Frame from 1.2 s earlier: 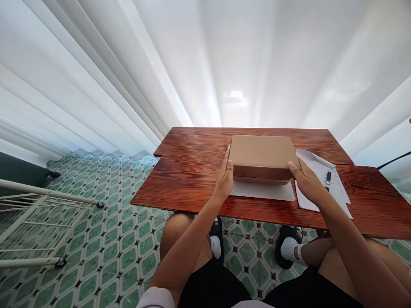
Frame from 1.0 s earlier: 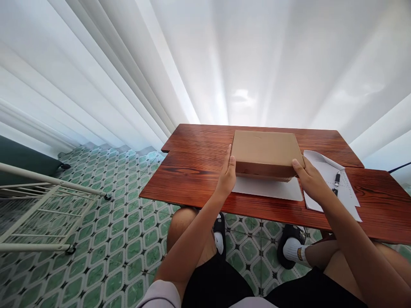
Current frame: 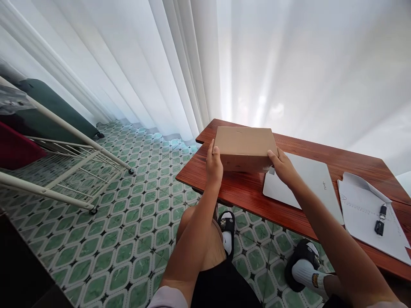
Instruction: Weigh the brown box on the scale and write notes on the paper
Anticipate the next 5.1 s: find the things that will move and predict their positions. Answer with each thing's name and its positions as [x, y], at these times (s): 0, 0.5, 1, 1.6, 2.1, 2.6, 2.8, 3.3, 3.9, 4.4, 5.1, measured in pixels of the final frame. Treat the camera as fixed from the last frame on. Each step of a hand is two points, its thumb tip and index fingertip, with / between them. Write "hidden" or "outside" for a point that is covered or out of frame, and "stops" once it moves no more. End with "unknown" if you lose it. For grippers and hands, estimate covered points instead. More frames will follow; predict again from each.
brown cardboard box: [245, 148] [235, 154] [235, 155] [235, 154] [298, 166] stops
black and silver pen: [381, 219] [381, 219] [381, 219] [381, 219] [381, 219] [381, 219] [381, 219] [381, 219] outside outside outside
left hand: [215, 147]/[214, 139] [208, 153]/[208, 145] [209, 155]/[208, 147] [208, 155]/[204, 145] [238, 160]/[240, 141] [355, 211]/[390, 216] [409, 266]/outside outside [397, 272]/[407, 277] [394, 271]/[401, 275] [397, 272]/[400, 275]
right hand: [269, 151]/[267, 147] [256, 154]/[254, 153] [257, 156]/[255, 154] [258, 157]/[259, 151] [338, 168]/[325, 164] [402, 199]/[388, 200] [396, 211]/[382, 206] [385, 213]/[373, 212] [405, 202]/[400, 205] [379, 205]/[388, 217] [379, 205]/[386, 217]

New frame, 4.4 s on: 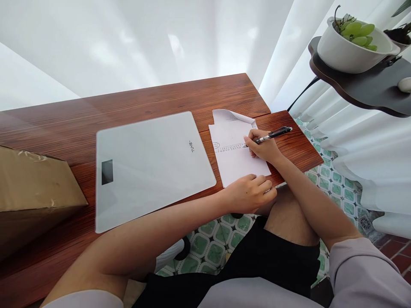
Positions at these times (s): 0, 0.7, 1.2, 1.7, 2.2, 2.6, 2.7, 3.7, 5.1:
brown cardboard box: [32, 198] [32, 198] [32, 198] [32, 198] [32, 198] [32, 198] [32, 198] [32, 198] outside
black and silver pen: [270, 136] [268, 137] [268, 136] [272, 135] [259, 145] [252, 147] [245, 153] stops
left hand: [263, 195]/[268, 192] [264, 195]/[268, 192] [264, 195]/[269, 192] [264, 194]/[267, 192] [262, 193]/[269, 191] [266, 194]/[270, 191] [268, 196]/[270, 192] [218, 207]/[218, 205] outside
right hand: [243, 138]/[252, 146] [245, 137]/[252, 146] [245, 137]/[252, 145] [248, 133]/[255, 142] [257, 133]/[252, 129] [256, 135]/[246, 130] [254, 135]/[244, 131] [232, 132]/[228, 131] outside/[36, 151]

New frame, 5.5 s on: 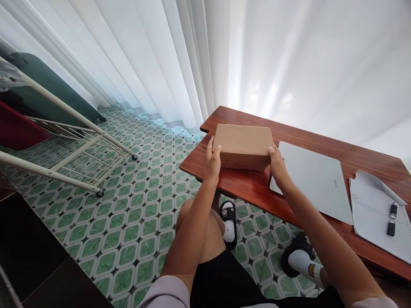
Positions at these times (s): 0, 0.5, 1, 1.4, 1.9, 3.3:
brown cardboard box: [243, 146] [243, 146] [258, 141] [287, 143] [330, 155] [330, 165]
left hand: [218, 145]/[213, 136] [218, 146]/[214, 135] [232, 145]/[227, 134] [260, 149]/[256, 133] [297, 159]/[300, 142] [303, 168]/[308, 153]
right hand: [271, 147]/[266, 141] [266, 151]/[268, 139] [284, 155]/[288, 137] [318, 165]/[325, 143] [368, 183]/[367, 164] [375, 188]/[366, 173]

